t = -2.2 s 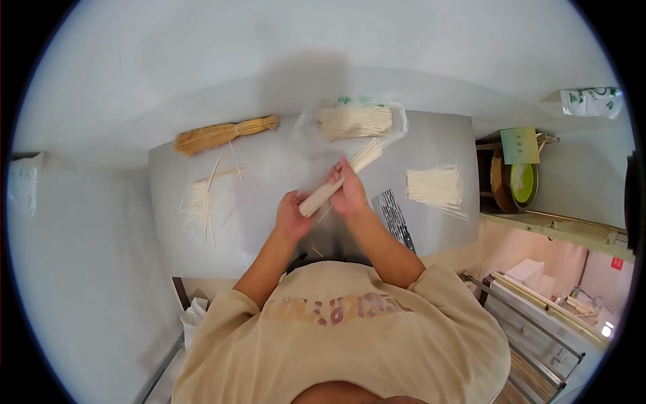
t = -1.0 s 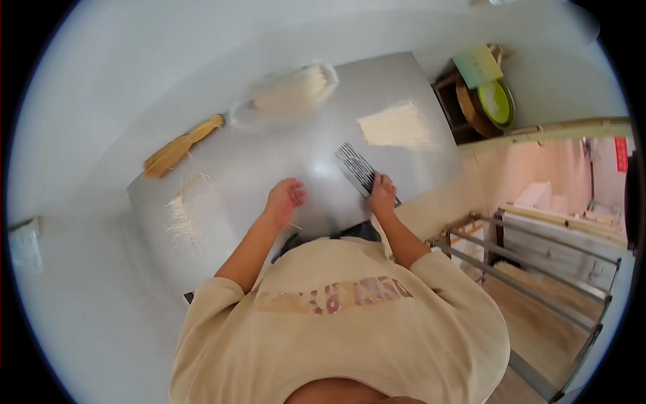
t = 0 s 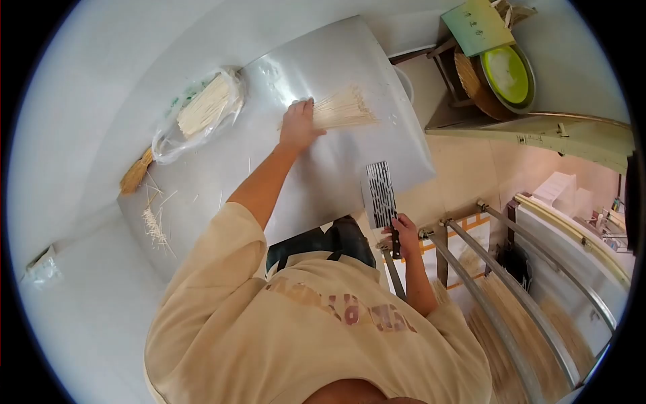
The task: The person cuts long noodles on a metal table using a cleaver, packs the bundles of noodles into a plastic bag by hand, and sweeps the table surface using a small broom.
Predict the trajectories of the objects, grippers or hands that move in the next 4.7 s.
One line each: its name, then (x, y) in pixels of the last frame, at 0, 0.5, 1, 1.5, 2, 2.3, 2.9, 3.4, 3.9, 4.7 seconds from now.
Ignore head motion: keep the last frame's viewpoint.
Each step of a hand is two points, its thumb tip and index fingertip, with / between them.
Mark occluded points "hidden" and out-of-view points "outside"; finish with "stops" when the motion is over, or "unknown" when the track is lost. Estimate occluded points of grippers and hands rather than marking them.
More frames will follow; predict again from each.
bundle of pale noodles: (325, 115) (312, 155) (273, 147) (244, 227) (235, 193) (205, 198) (206, 228) (201, 222) (202, 209) (229, 210)
cleaver with black handle: (385, 203) (347, 166) (349, 159) stops
left hand: (324, 131)/(311, 100) (305, 164)/(304, 153) (274, 157)/(272, 154) (237, 252)/(242, 250) (210, 235)/(198, 222) (205, 242)/(195, 226) (192, 255)/(195, 260) (190, 256)/(202, 249) (181, 236)/(173, 214) (227, 251)/(228, 249)
right hand: (394, 220)/(392, 221) (353, 183)/(351, 179) (359, 171)/(356, 169) (210, 221)/(213, 221) (204, 199)/(211, 206) (166, 213)/(173, 218) (186, 221)/(193, 229) (171, 222)/(168, 219) (186, 223)/(186, 217) (201, 191)/(201, 207)

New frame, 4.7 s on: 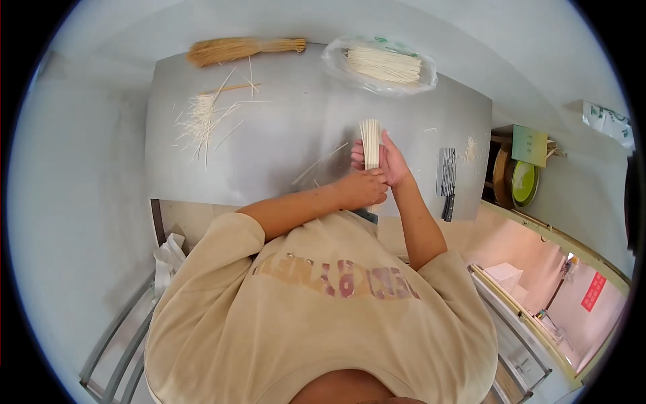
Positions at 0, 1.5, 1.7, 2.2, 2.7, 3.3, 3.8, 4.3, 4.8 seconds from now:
bundle of pale noodles: (371, 162) (355, 163) (361, 161) (386, 141) (361, 136) (378, 98) (384, 61) hidden hidden
left hand: (374, 199)/(377, 198) (343, 169)/(342, 170) (340, 163)/(340, 158) (360, 161)/(357, 143) (355, 161)/(363, 169) (343, 97)/(355, 117) (344, 61)/(331, 64) (344, 53)/(335, 54) (342, 51)/(331, 52)
right hand: (386, 131)/(357, 142) (367, 140)/(356, 142) (366, 140)/(359, 139) (392, 123)/(379, 121) (406, 115)/(365, 102) (390, 77)/(387, 82) (398, 58)/(389, 57) (421, 76)/(438, 80) (406, 66)/(406, 64)

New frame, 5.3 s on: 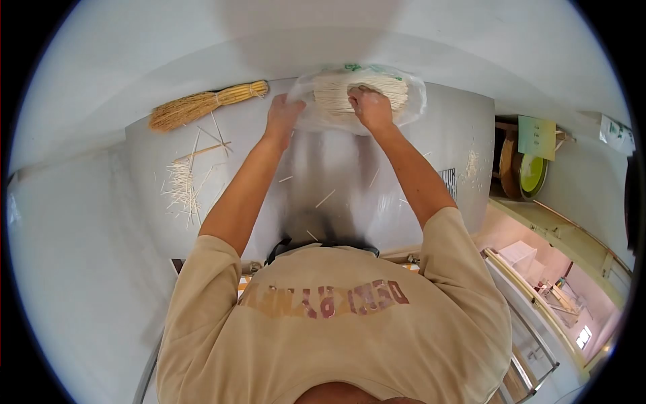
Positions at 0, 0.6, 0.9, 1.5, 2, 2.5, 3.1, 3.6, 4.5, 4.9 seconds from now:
few loose noodle strands: hidden hidden hidden (385, 155) (373, 167) (361, 179) hidden hidden hidden hidden
left hand: (304, 103)/(293, 96) (304, 102)/(296, 96) (299, 108)/(284, 95) (357, 180)/(354, 165) (331, 209)/(324, 209) (331, 194)/(324, 191) (306, 102)/(282, 92) (303, 92)/(295, 85) stops
right hand: (352, 99)/(355, 98) (355, 98)/(355, 95) (364, 100)/(360, 96) (399, 145)/(395, 146) (393, 192)/(387, 192) (359, 174)/(347, 176) (364, 94)/(367, 85) (364, 98)/(363, 85) (366, 100)/(365, 92) (372, 110)/(366, 101)

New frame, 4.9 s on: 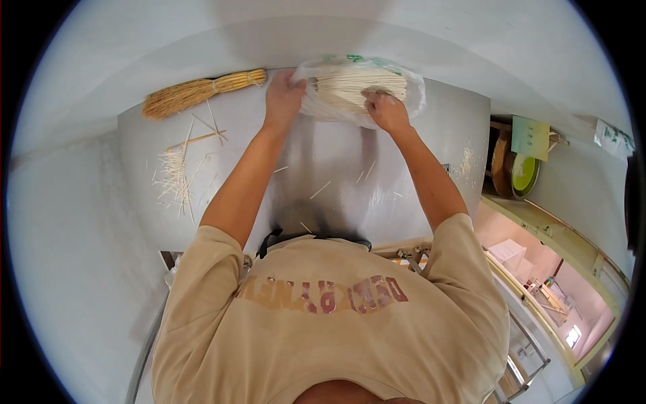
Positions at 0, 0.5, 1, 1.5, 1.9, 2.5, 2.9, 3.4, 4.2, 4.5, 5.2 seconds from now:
cleaver with black handle: (446, 170) (446, 170) (446, 170) (446, 170) (446, 170) (446, 170) (446, 170) (446, 170) (446, 170) (460, 209) (384, 268)
small straw broom: (202, 90) (202, 90) (202, 90) (202, 90) (202, 90) (195, 101) (230, 184) (391, 214) (500, 189) (490, 172) (465, 168)
left hand: (303, 83)/(298, 77) (314, 87)/(303, 88) (312, 64)/(311, 68) (256, 80)/(283, 79) (283, 86)/(299, 79) (204, 103)/(210, 88) (260, 210)/(267, 197) (301, 234)/(305, 221) (427, 243)/(435, 228) (441, 235)/(441, 225) (369, 301)/(371, 298)
right hand: (371, 102)/(365, 93) (417, 98)/(428, 94) (433, 81)/(429, 80) (446, 93)/(421, 85) (426, 91)/(405, 83) (441, 178)/(418, 171) (303, 219)/(297, 192) (391, 261)/(402, 241) (488, 205)/(494, 201) (482, 189)/(492, 181) (460, 202)/(472, 184)

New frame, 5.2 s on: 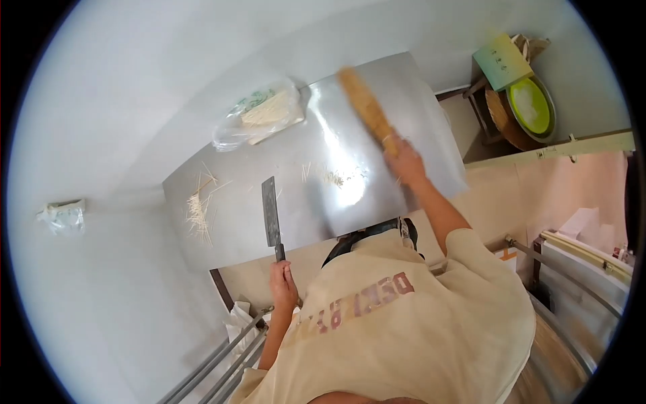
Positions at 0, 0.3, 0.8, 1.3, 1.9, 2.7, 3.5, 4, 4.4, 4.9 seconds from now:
cleaver with black handle: (273, 221) (277, 196) (369, 103) (362, 102) stops
small straw broom: (373, 119) (345, 139) (440, 137) (309, 189) (324, 214) (224, 187) (202, 191) (171, 230) (158, 238) (229, 227)
thin wooden stick: (203, 186) (203, 186) (203, 186) (203, 186) (203, 186) (203, 186) (174, 207) (191, 306) (223, 324) (203, 310)
pile of broken noodle scraps: (197, 213) (197, 213) (197, 213) (197, 213) (197, 213) (192, 215) (179, 221) (171, 230) hidden hidden
left hand: (289, 267)/(290, 263) (286, 247)/(287, 243) (345, 132)/(350, 127) (306, 215)/(307, 201) (284, 322)/(277, 314) (183, 224)/(178, 217) (169, 218)/(169, 213) (193, 315)/(194, 315) (221, 330)/(224, 330) (205, 319)/(208, 318)
right hand: (389, 153)/(395, 130) (370, 165)/(369, 148) (448, 177)/(457, 156) (330, 219)/(332, 193) (343, 245)/(351, 221) (247, 210)/(250, 189) (219, 208)/(222, 188) (185, 239)/(185, 223) (171, 245)/(171, 230) (245, 243)/(250, 228)

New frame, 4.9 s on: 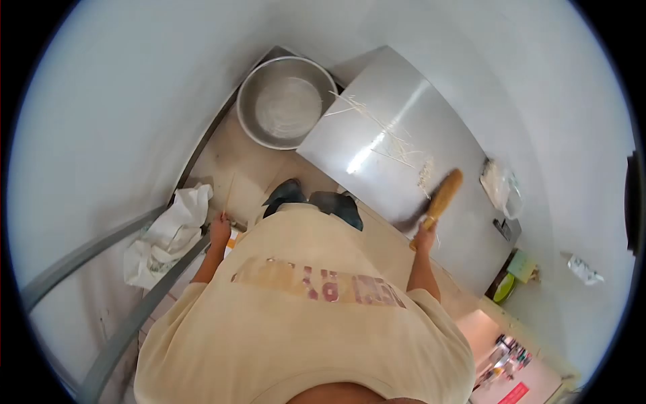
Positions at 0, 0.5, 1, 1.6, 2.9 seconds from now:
small straw broom: (437, 206) (367, 129) (385, 157) (345, 125) (439, 139)
thin wooden stick: (228, 197) (219, 224) (220, 201) hidden (241, 166)
left hand: (225, 214)/(225, 214) (220, 236)/(219, 236) (218, 216)/(216, 219) (209, 205)/(209, 205) (237, 189)/(238, 187)
right hand: (422, 224)/(438, 221) (353, 153)/(374, 143) (369, 192)/(391, 179) (323, 153)/(345, 146) (423, 131)/(424, 134)

